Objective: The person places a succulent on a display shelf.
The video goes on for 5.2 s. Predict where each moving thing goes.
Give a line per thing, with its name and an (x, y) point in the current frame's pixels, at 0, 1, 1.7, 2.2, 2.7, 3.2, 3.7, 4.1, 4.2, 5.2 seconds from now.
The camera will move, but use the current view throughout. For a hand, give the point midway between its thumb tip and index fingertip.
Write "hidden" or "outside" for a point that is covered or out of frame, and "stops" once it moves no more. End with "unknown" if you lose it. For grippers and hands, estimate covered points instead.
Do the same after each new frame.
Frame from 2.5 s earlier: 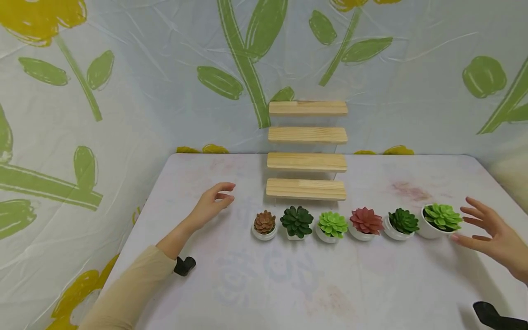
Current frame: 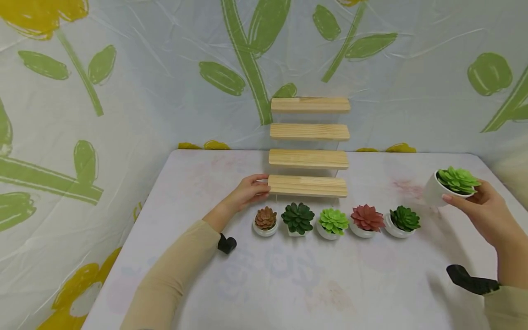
light green succulent in tall white pot: (451, 186) (425, 137) (400, 116) (375, 102) (349, 94) (335, 93) (330, 91) (324, 90) (323, 89) (318, 88)
right hand: (459, 189) (433, 139) (407, 116) (381, 100) (358, 91) (343, 90) (339, 87) (333, 86) (330, 86) (346, 85)

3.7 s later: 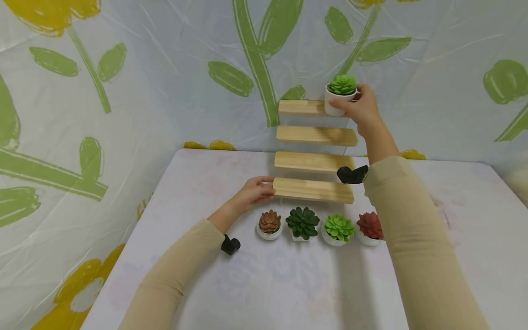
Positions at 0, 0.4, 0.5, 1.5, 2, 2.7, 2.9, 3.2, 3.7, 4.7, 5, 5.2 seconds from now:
light green succulent in tall white pot: (340, 94) (334, 93) (333, 92) (328, 91) stops
right hand: (349, 91) (343, 89) (340, 89) (357, 88) (379, 88) (408, 123) (413, 139) (422, 173) (427, 204) (424, 230) (419, 234) (419, 234)

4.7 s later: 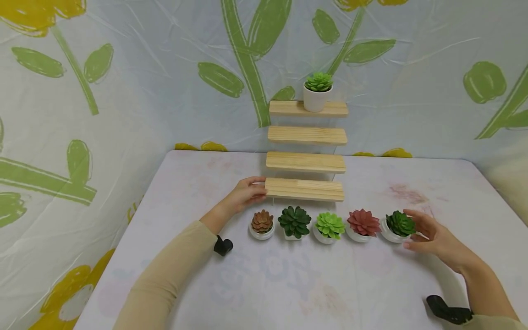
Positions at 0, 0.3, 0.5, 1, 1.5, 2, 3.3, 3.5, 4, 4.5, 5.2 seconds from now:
dark green succulent in round white pot: (398, 226) (397, 226) (397, 226) (397, 225) (395, 223) (396, 214) (395, 187) (392, 181) (379, 169) (365, 160) (339, 142)
right hand: (412, 226) (408, 230) (407, 230) (406, 229) (403, 225) (406, 217) (406, 188) (402, 183) (388, 172) (374, 162) (347, 145)

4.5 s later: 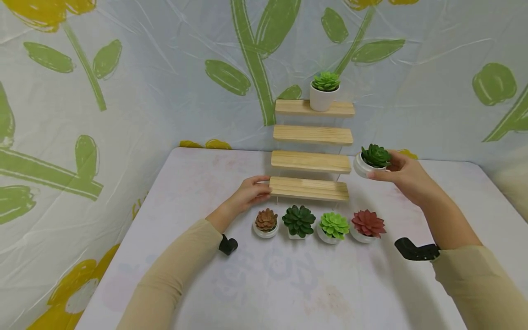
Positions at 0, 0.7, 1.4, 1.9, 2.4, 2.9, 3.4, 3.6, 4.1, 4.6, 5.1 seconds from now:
dark green succulent in round white pot: (372, 160) (346, 143) (325, 135) (315, 128) (305, 126) (302, 122) stops
right hand: (380, 162) (353, 146) (331, 136) (321, 131) (313, 126) (310, 122) (309, 123) (310, 123) (312, 122) (323, 127) (333, 128)

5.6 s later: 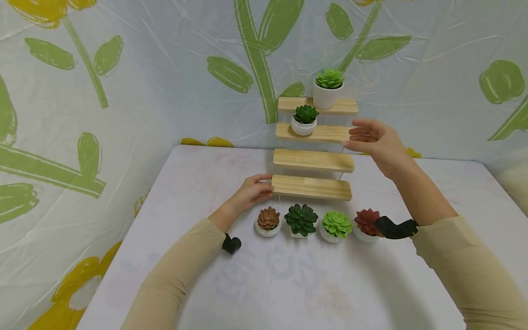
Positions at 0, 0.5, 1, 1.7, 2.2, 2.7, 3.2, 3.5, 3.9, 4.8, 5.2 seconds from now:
right hand: (356, 133) (376, 150) (388, 173) (394, 198) (397, 214) (393, 222) (383, 229) (378, 227) (377, 227) (376, 224) (380, 218)

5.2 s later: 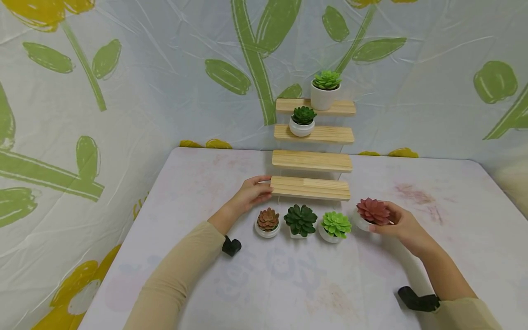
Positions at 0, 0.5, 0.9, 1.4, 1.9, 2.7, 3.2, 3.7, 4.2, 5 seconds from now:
red succulent in white pot: (371, 214) (376, 207) (378, 200) (378, 191) (375, 180) (370, 160) (362, 143) (350, 131) (340, 126) (337, 122)
right hand: (378, 217) (383, 209) (384, 203) (383, 192) (379, 183) (373, 162) (366, 144) (355, 131) (345, 124) (343, 121)

